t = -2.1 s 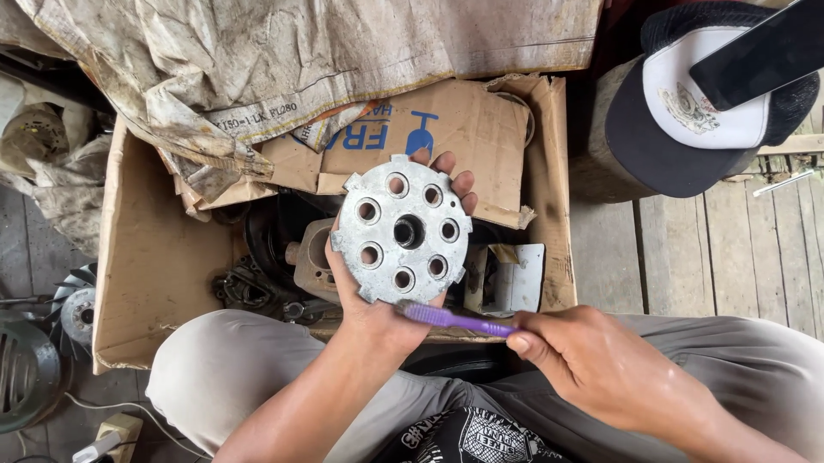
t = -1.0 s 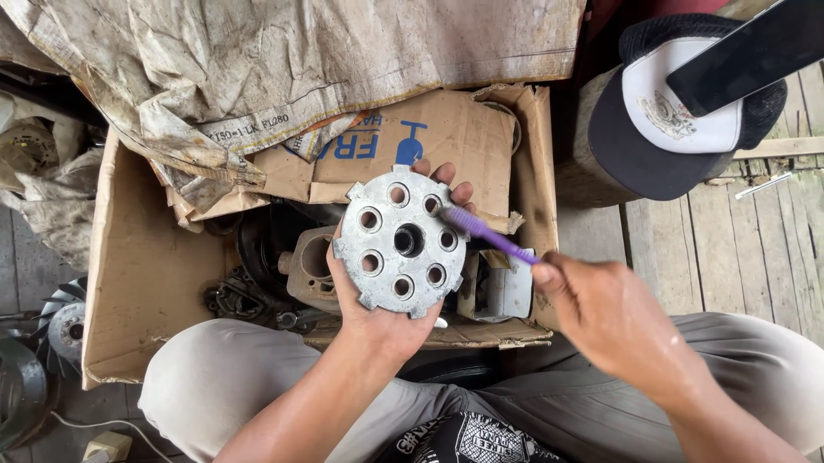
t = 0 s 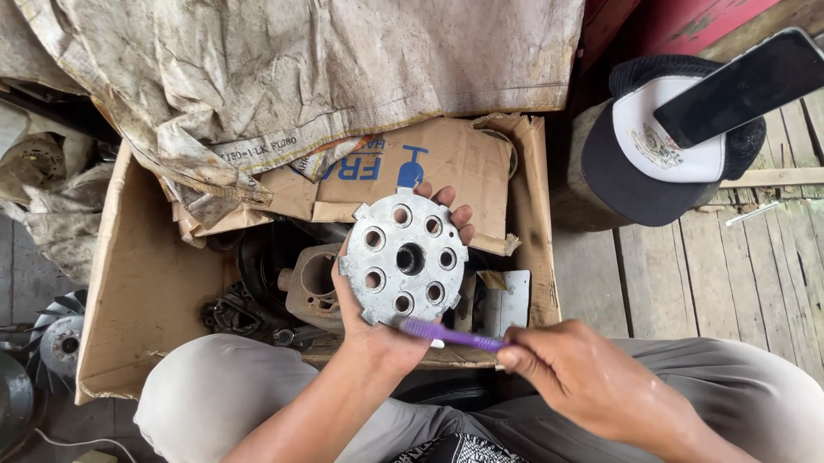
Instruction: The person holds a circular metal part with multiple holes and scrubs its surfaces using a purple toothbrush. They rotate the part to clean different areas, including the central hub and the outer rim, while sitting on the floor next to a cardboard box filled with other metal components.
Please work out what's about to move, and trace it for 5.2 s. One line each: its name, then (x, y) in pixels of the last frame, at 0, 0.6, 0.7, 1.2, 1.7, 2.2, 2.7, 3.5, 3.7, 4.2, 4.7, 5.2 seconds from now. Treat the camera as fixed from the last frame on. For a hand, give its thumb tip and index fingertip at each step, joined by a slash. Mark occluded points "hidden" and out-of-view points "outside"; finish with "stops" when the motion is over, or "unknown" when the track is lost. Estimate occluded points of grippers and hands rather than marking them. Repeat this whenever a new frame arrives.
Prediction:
purple toothbrush: (487, 343) (513, 288) (516, 275) (501, 322) (491, 349) (493, 348) (518, 293) (514, 322) (519, 295) (505, 339) (515, 339) (538, 282)
right hand: (506, 345)/(529, 372) (530, 303)/(539, 334) (533, 296)/(541, 329) (518, 330)/(534, 364) (511, 349)/(527, 374) (512, 346)/(532, 371) (538, 311)/(546, 338) (537, 332)/(543, 355) (537, 315)/(556, 350) (526, 344)/(539, 369) (533, 340)/(554, 372) (554, 309)/(561, 334)

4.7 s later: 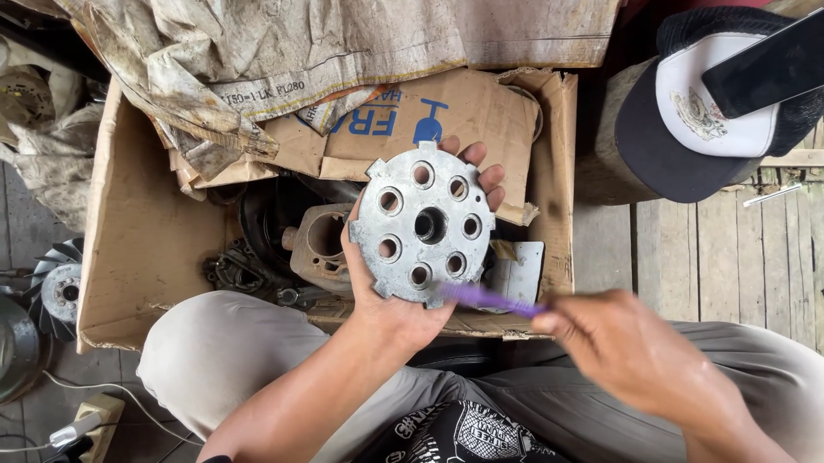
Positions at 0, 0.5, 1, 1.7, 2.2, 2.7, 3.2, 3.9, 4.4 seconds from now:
purple toothbrush: (525, 309) (553, 251) (533, 270) (537, 257) (542, 245) (535, 252) (545, 244) (530, 324) (513, 319)
left hand: (365, 198)/(448, 143) (365, 192)/(441, 144) (359, 194)/(438, 142) (348, 203)/(435, 139) (352, 211)/(434, 142) (354, 209)/(432, 144) (365, 203)/(440, 145) (363, 201)/(439, 152) (370, 203)/(444, 151)
right hand: (546, 310)/(564, 343) (570, 279)/(575, 306) (551, 287)/(566, 327) (553, 281)/(579, 314) (555, 274)/(575, 302) (549, 279)/(570, 307) (564, 271)/(582, 296) (546, 335)/(545, 343) (535, 331)/(553, 344)

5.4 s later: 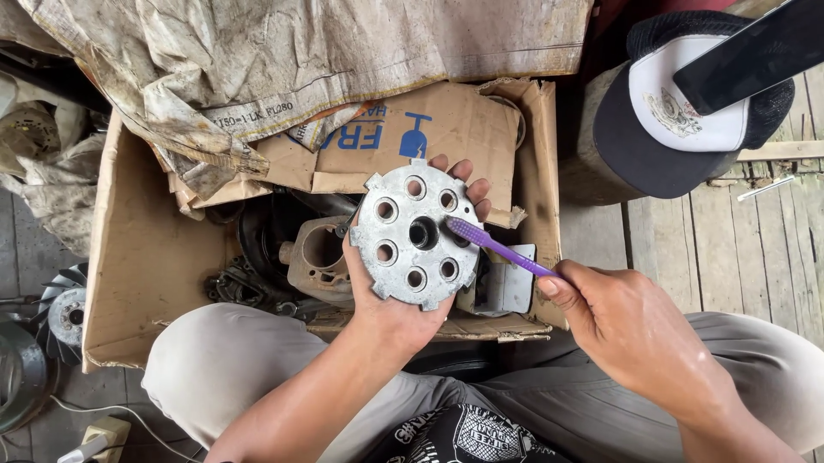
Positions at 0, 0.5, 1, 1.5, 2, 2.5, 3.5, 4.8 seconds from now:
round silver metal plate with holes: (417, 234) (415, 234) (415, 234) (416, 233) (416, 237) (414, 234) (425, 235) (458, 267)
purple toothbrush: (528, 265) (538, 256) (534, 266) (514, 305) (509, 306) (534, 280) (533, 270) (526, 325)
left hand: (358, 218)/(437, 161) (362, 211)/(436, 159) (359, 216)/(435, 156) (359, 216)/(434, 159) (360, 219)/(437, 161) (351, 224)/(432, 157) (386, 197)/(453, 162) (458, 236)/(519, 195)
right hand: (548, 285)/(570, 309) (552, 277)/(573, 302) (550, 287)/(580, 312) (532, 314)/(559, 334) (532, 311)/(560, 346) (554, 301)/(569, 323) (555, 295)/(561, 278) (556, 334)/(553, 400)

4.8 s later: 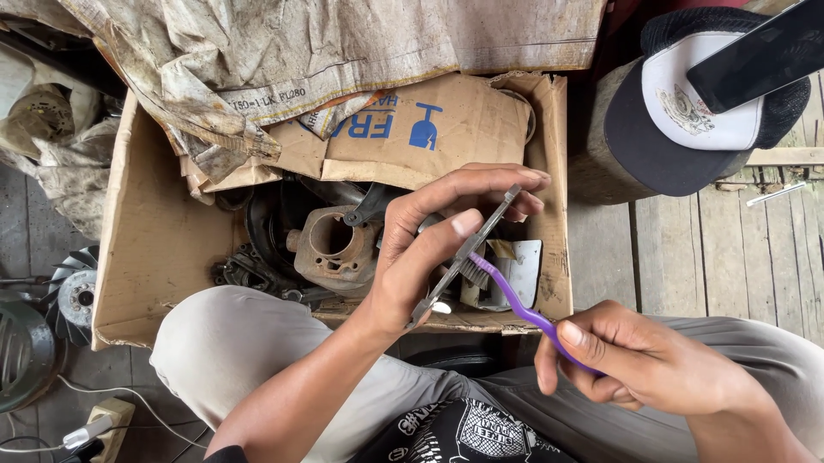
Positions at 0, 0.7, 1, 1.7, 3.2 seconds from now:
round silver metal plate with holes: (466, 253) (475, 245) (463, 235) (431, 217) (407, 211)
purple toothbrush: (530, 318) (542, 281) (548, 268) (550, 257) (514, 291)
left hand: (467, 221)/(529, 182) (481, 207)/(516, 182) (460, 197)/(489, 178) (389, 185)/(465, 147) (355, 182)/(435, 135)
right hand: (561, 328)/(555, 394) (562, 303)/(556, 303) (573, 293)/(570, 260) (569, 290)/(565, 295) (529, 313)/(542, 318)

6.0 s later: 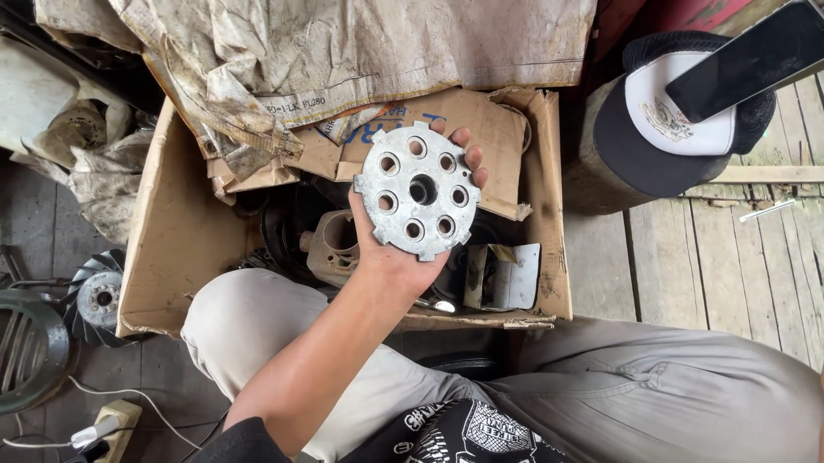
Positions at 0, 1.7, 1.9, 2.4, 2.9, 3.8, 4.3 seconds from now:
round silver metal plate with holes: (416, 192) (525, 242) (516, 265) (512, 317) (490, 335) (518, 241) (487, 221)
purple toothbrush: hidden hidden (591, 205) (566, 273) (564, 334) (618, 245) (599, 270)
left hand: (363, 141)/(440, 99) (461, 198)/(553, 156) (437, 231)/(533, 184) (409, 283)/(522, 250) (394, 304)/(491, 256) (472, 224)/(521, 170) (441, 217)/(486, 154)

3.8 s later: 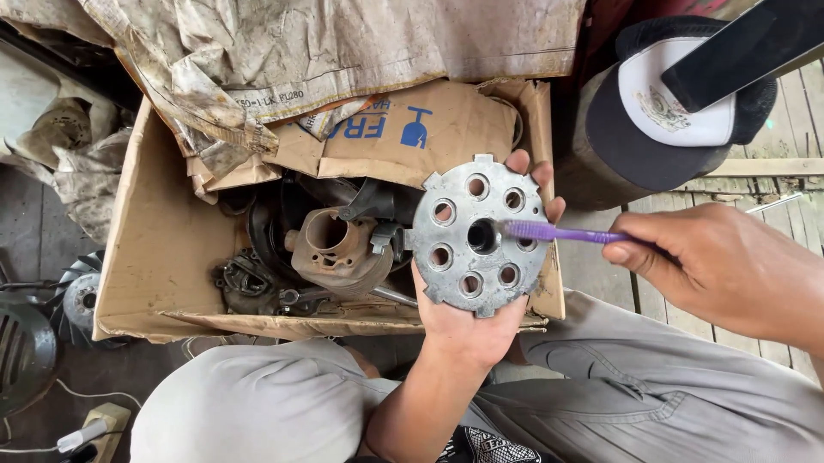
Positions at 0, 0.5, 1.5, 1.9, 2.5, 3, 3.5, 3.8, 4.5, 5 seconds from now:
round silver metal plate with holes: (479, 235) (443, 215) (433, 225) (430, 229) (436, 235) (445, 240) (455, 238) (456, 239) (463, 250) (467, 251)
purple toothbrush: (592, 237) (574, 264) (598, 237) (579, 276) (575, 275) (581, 239) (574, 231) (586, 207) (566, 240) (555, 247)
left hand: (427, 219)/(482, 158) (392, 211)/(442, 143) (372, 238)/(428, 144) (376, 236)/(431, 150) (386, 235)/(436, 156) (393, 237)/(439, 164) (399, 238)/(443, 166) (404, 232)/(448, 162) (408, 241)/(458, 170) (413, 246)/(462, 170)
right hand: (608, 263)/(632, 270) (597, 280)/(624, 287) (612, 261)/(618, 239) (611, 289)/(600, 272) (602, 284)/(614, 286) (606, 256)/(616, 262) (605, 253)/(624, 262) (605, 236)/(627, 246) (583, 264)/(621, 272) (575, 268)/(577, 263)

